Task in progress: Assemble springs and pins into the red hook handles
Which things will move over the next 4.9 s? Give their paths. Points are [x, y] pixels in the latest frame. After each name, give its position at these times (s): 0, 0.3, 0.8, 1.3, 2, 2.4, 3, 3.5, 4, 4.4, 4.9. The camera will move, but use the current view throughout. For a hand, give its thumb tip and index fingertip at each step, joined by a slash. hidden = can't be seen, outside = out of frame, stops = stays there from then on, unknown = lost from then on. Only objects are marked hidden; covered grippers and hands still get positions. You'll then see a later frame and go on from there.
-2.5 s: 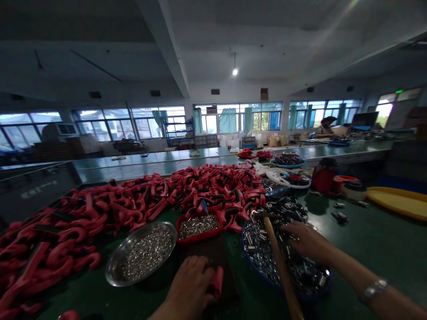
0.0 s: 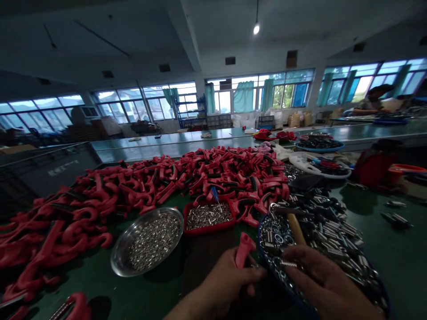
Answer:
red and black plastic handle: [244, 249] [237, 265] [226, 257] [229, 256] [236, 259] [234, 262] [237, 258] [243, 273] [233, 273] [230, 263] [231, 257]
metal coil spring: [288, 264] [241, 280] [254, 270] [256, 274] [264, 271] [264, 264] [268, 249] [245, 256] hidden hidden hidden
left hand: [268, 272]/[259, 258] [255, 302]/[247, 295] [240, 281]/[241, 276] [242, 275]/[243, 272] [249, 279]/[250, 273] [258, 273]/[257, 266] [224, 238]/[245, 268] [232, 253]/[249, 278] [233, 248]/[238, 286] [223, 246]/[237, 266] [228, 245]/[242, 273]
right hand: [288, 265]/[283, 256] [246, 288]/[236, 278] [257, 272]/[251, 261] [260, 282]/[252, 270] [268, 278]/[264, 268] [268, 271]/[262, 256] [269, 257]/[264, 237] [252, 260]/[242, 249] [250, 239]/[244, 237] [253, 238]/[250, 241] [249, 262]/[232, 253]

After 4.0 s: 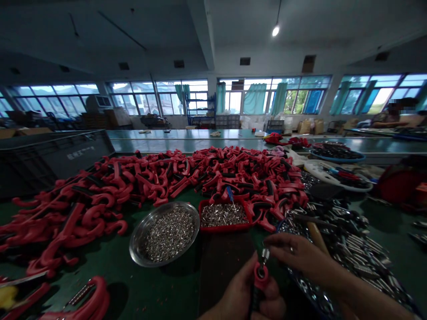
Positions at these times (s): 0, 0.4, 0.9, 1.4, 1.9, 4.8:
red and black plastic handle: [260, 277] [252, 266] [253, 261] [246, 262] [247, 259] [212, 270]
small metal sleeve: [266, 254] hidden hidden hidden [261, 258] [209, 250]
left hand: [255, 252]/[266, 293] [241, 248]/[260, 271] [248, 247]/[265, 279] [257, 250]/[268, 266] [253, 249]/[262, 275] [223, 259]/[232, 260]
right hand: [273, 244]/[265, 241] [271, 244]/[267, 246] [276, 268]/[256, 257] [271, 266]/[256, 258] [341, 233]/[338, 237] [244, 275]/[241, 272]

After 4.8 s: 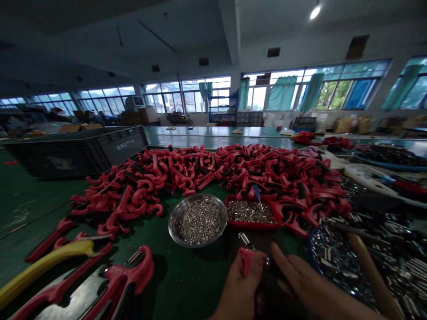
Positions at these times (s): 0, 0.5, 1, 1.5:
red and black plastic handle: [247, 262] [247, 256] [247, 258] [255, 265]
left hand: [260, 253]/[265, 257] [257, 248]/[262, 260] [257, 248]/[263, 262] [289, 306]/[276, 279]
right hand: [278, 274]/[273, 271] [272, 263]/[268, 269] [279, 270]/[270, 264] [274, 282]/[270, 284]

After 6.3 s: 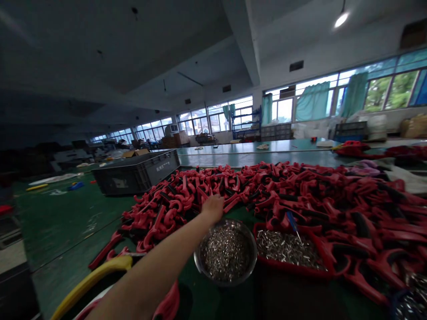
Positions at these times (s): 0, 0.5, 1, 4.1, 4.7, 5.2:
red hook lever: hidden hidden [307, 307] outside [326, 316] [310, 308]
left hand: [227, 206]/[226, 204] [216, 200]/[214, 198] outside outside outside/[328, 306] [277, 251]/[271, 244]

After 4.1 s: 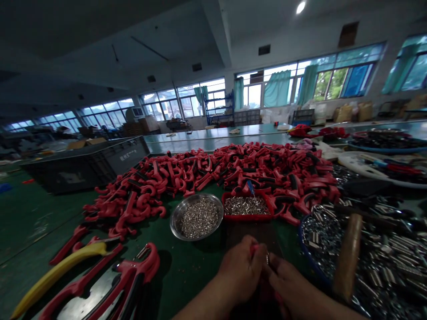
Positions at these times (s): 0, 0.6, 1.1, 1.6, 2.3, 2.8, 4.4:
red and black plastic handle: [266, 289] [260, 272] [256, 260] [256, 260] [256, 260] [256, 260] [259, 260]
red hook lever: [256, 250] [267, 239] [257, 238] stops
metal coil spring: [268, 260] [266, 253] [265, 248] stops
left hand: [266, 247]/[260, 246] [274, 294]/[266, 231] [239, 208]/[235, 205] [243, 209]/[239, 205] [248, 222]/[248, 223] [257, 237]/[251, 237] [271, 288]/[253, 231]

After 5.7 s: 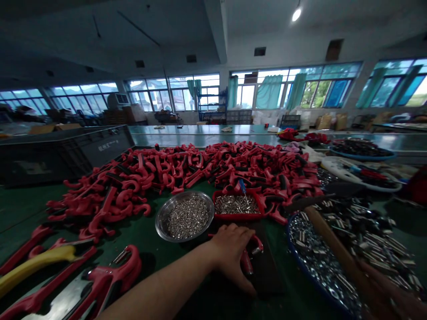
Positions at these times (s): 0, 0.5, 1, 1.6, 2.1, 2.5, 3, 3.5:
red and black plastic handle: [246, 261] [249, 262] [251, 260] [237, 243] stops
red hook lever: [256, 239] [257, 237] [255, 245] [254, 258] stops
blue-handled screwdriver: [243, 188] [243, 188] [243, 188] [243, 188] [243, 185] [263, 191] [267, 224] [269, 222]
metal coil spring: [256, 251] [258, 250] [262, 255] [251, 241] [252, 240] [250, 240] hidden hidden
left hand: [258, 296]/[259, 232] [257, 300]/[256, 232] [235, 272]/[253, 248] [236, 244]/[230, 243] [240, 244]/[233, 225] [236, 243]/[233, 224] [237, 243]/[232, 225] [229, 239]/[231, 224]

